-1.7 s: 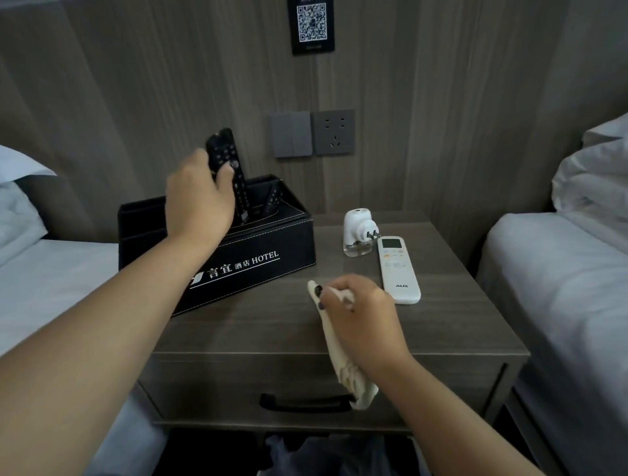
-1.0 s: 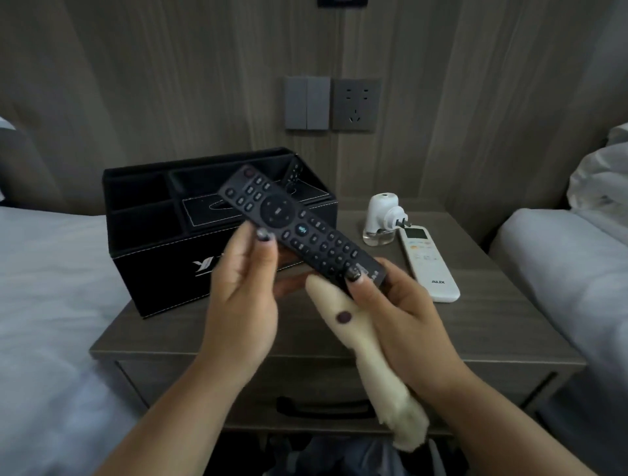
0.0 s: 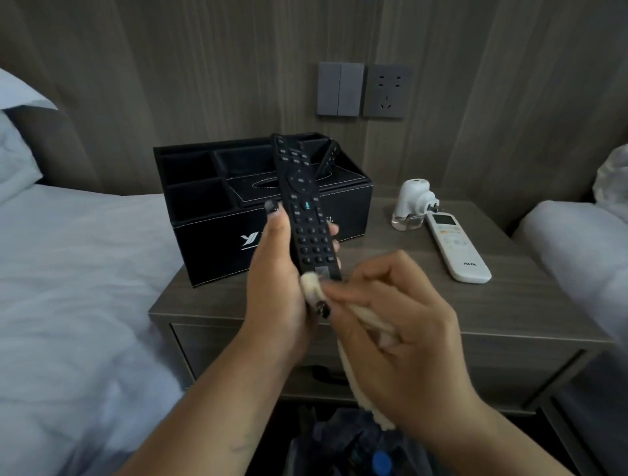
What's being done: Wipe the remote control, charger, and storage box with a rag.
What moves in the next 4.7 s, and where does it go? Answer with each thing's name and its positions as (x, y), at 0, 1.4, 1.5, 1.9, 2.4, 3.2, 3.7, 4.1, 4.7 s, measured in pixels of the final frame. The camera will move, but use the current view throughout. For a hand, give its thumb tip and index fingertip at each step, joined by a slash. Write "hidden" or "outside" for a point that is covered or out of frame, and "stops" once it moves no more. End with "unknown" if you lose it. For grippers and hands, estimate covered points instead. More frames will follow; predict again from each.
black remote with white stickers: (307, 221) (400, 295) (405, 299) (389, 297) (392, 271) (330, 240) (380, 281) (371, 272) (379, 277)
cream rag with dots: (355, 329) (439, 275) (454, 274) (412, 288) (433, 289) (376, 317) (418, 273) (406, 302) (419, 308)
left hand: (282, 207)/(328, 218) (392, 268)/(427, 296) (395, 269)/(430, 296) (374, 264)/(416, 294) (367, 246)/(413, 257) (310, 225)/(353, 237) (369, 255)/(406, 269) (356, 243)/(397, 264) (364, 248)/(400, 269)
right hand: (331, 294)/(326, 278) (427, 238)/(425, 222) (444, 226)/(441, 213) (394, 269)/(392, 254) (405, 235)/(401, 231) (358, 298)/(352, 290) (404, 234)/(397, 225) (387, 253)/(386, 250) (395, 256)/(396, 252)

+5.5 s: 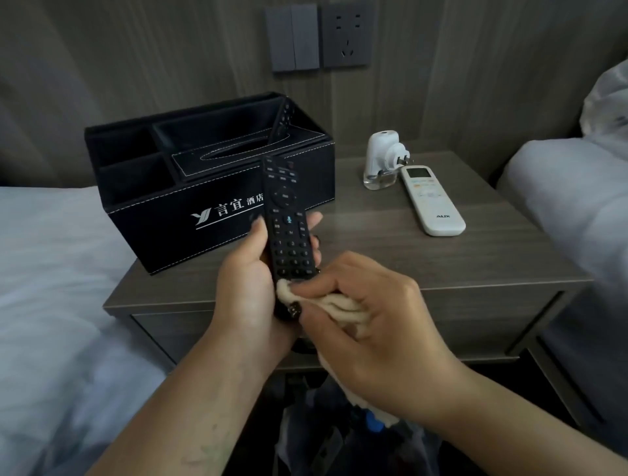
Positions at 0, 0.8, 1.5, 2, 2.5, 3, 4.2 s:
black remote with white stickers: (289, 234) (272, 216) (347, 252) (348, 261) (360, 266) (380, 266) (359, 256)
cream rag with dots: (336, 312) (333, 310) (402, 236) (383, 236) (408, 233) (440, 230) (401, 224)
left hand: (270, 211)/(328, 221) (253, 193)/(300, 198) (348, 226)/(377, 229) (346, 230)/(385, 245) (352, 221)/(375, 185) (368, 225)/(399, 192) (351, 215)/(379, 197)
right hand: (303, 302)/(298, 293) (306, 286)/(290, 268) (396, 172)/(396, 158) (365, 205)/(352, 189) (390, 191)/(380, 175) (441, 177)/(430, 159) (380, 210)/(369, 183)

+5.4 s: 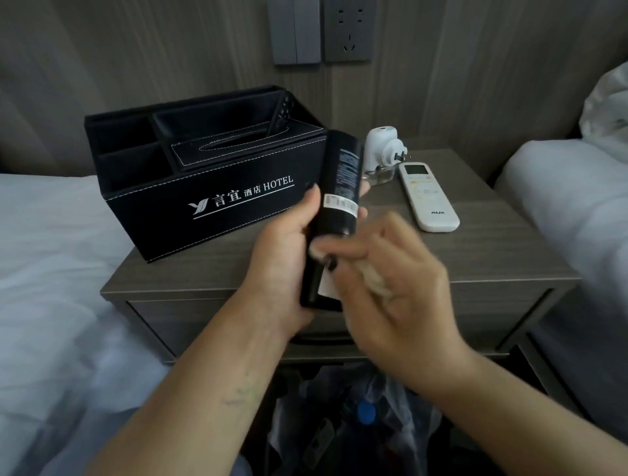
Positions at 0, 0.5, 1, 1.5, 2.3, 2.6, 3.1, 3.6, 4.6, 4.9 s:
black remote with white stickers: (335, 221) (330, 194) (361, 104) (357, 164) (358, 194) stops
slim black remote: (281, 114) (281, 114) (281, 114) (281, 114) (281, 114) (280, 113) (224, 57) (274, 209) (314, 255) (286, 240)
cream rag with dots: (365, 275) (374, 275) (397, 301) (507, 259) (446, 270) (423, 289) (402, 284) (389, 305) (340, 249) (314, 281)
left hand: (324, 184)/(374, 193) (313, 160)/(356, 160) (373, 145)/(351, 110) (365, 199)/(318, 155) (346, 130)/(339, 120) (285, 123)/(268, 120) (199, 33)/(211, 38) (244, 200)/(269, 186) (301, 205)/(344, 231) (274, 198)/(325, 210)
right hand: (339, 258)/(323, 242) (354, 244)/(338, 224) (406, 230)/(389, 231) (506, 184)/(493, 187) (429, 194)/(420, 203) (393, 216)/(386, 226) (372, 216)/(367, 219) (335, 225)/(327, 255) (303, 230)/(299, 225) (274, 265)/(267, 261)

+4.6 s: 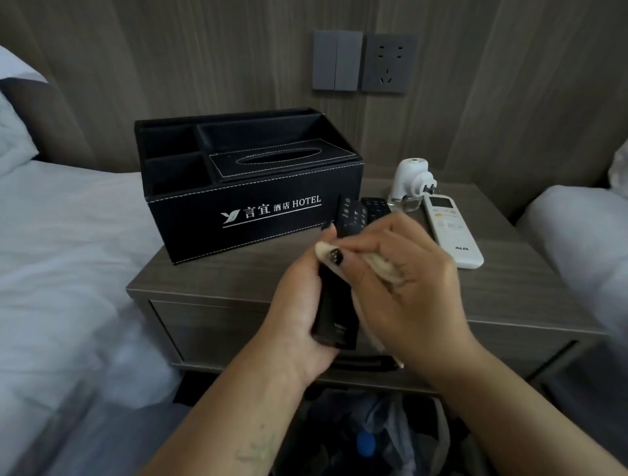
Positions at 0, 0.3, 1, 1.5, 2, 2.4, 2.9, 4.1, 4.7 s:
slim black remote: (339, 277) (313, 258) (307, 219) (351, 190) (364, 216) (397, 233) (395, 223) (368, 260) (354, 258)
cream rag with dots: (368, 275) (341, 303) (354, 331) (403, 268) (390, 230) (422, 242) (454, 250) (413, 236) (400, 258)
left hand: (333, 226)/(373, 257) (306, 216)/(355, 234) (290, 194)/(312, 188) (349, 172)/(360, 165) (362, 193)/(397, 195) (402, 213)/(426, 250) (390, 217)/(398, 254) (385, 216)/(410, 237) (355, 211)/(384, 235)
right hand: (334, 252)/(330, 246) (303, 283)/(297, 278) (361, 258)/(345, 268) (405, 203)/(398, 205) (375, 209)/(378, 189) (428, 192)/(427, 169) (452, 184)/(444, 179) (400, 210)/(395, 198) (387, 220)/(378, 205)

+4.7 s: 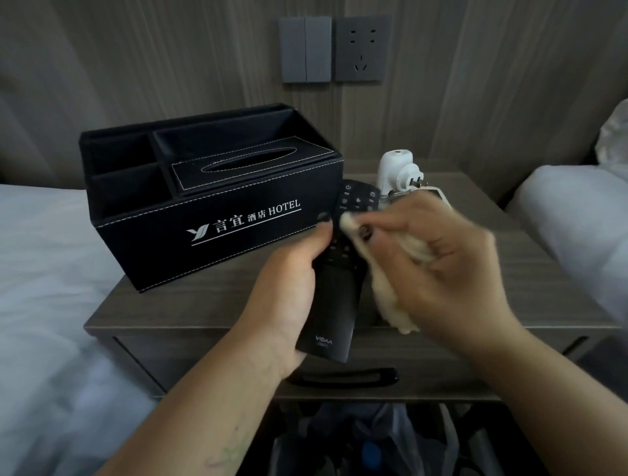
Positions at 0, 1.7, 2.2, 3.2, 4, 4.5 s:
slim black remote: (339, 272) (311, 244) (325, 222) (371, 258) (396, 283) (379, 271)
cream rag with dots: (391, 270) (391, 291) (386, 274) (427, 240) (461, 242) (422, 248)
left hand: (336, 218)/(370, 244) (317, 195)/(334, 210) (305, 196)/(323, 169) (366, 225)/(402, 211) (392, 249)/(420, 226) (373, 236)/(407, 217)
right hand: (372, 227)/(361, 211) (364, 237)/(353, 226) (361, 243)/(352, 230) (400, 208)/(394, 215) (467, 184)/(458, 171) (405, 228)/(396, 213)

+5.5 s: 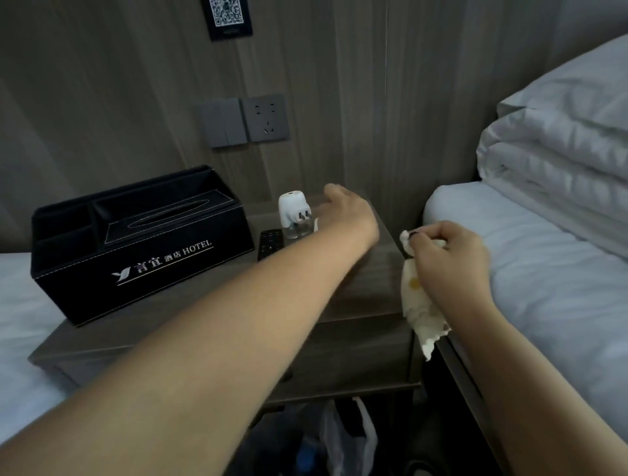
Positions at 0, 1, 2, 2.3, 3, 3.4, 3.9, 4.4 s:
black remote with white stickers: (270, 244) (268, 249) (288, 245) stops
slim black remote: hidden (355, 237) (353, 232) (340, 237) stops
cream rag with dots: (421, 299) hidden (405, 305) (366, 350) (223, 367) (215, 349) (172, 305) (164, 440)
black leather hotel storage box: (142, 243) (142, 243) (142, 243) (142, 243) (151, 237) (104, 241) (91, 267) outside
left hand: (354, 223)/(335, 198) (286, 264)/(271, 241) (304, 319)/(270, 270) (229, 398)/(235, 341) (90, 268)/(85, 274) (53, 193)/(82, 210) (24, 212)/(66, 224) (71, 389)/(74, 333)
right hand: (418, 231)/(411, 238) (315, 274)/(340, 224) (342, 265)/(339, 227) (306, 283)/(309, 234) (189, 311)/(197, 301) (173, 270)/(202, 260) (120, 202)/(137, 211) (155, 309)/(126, 357)

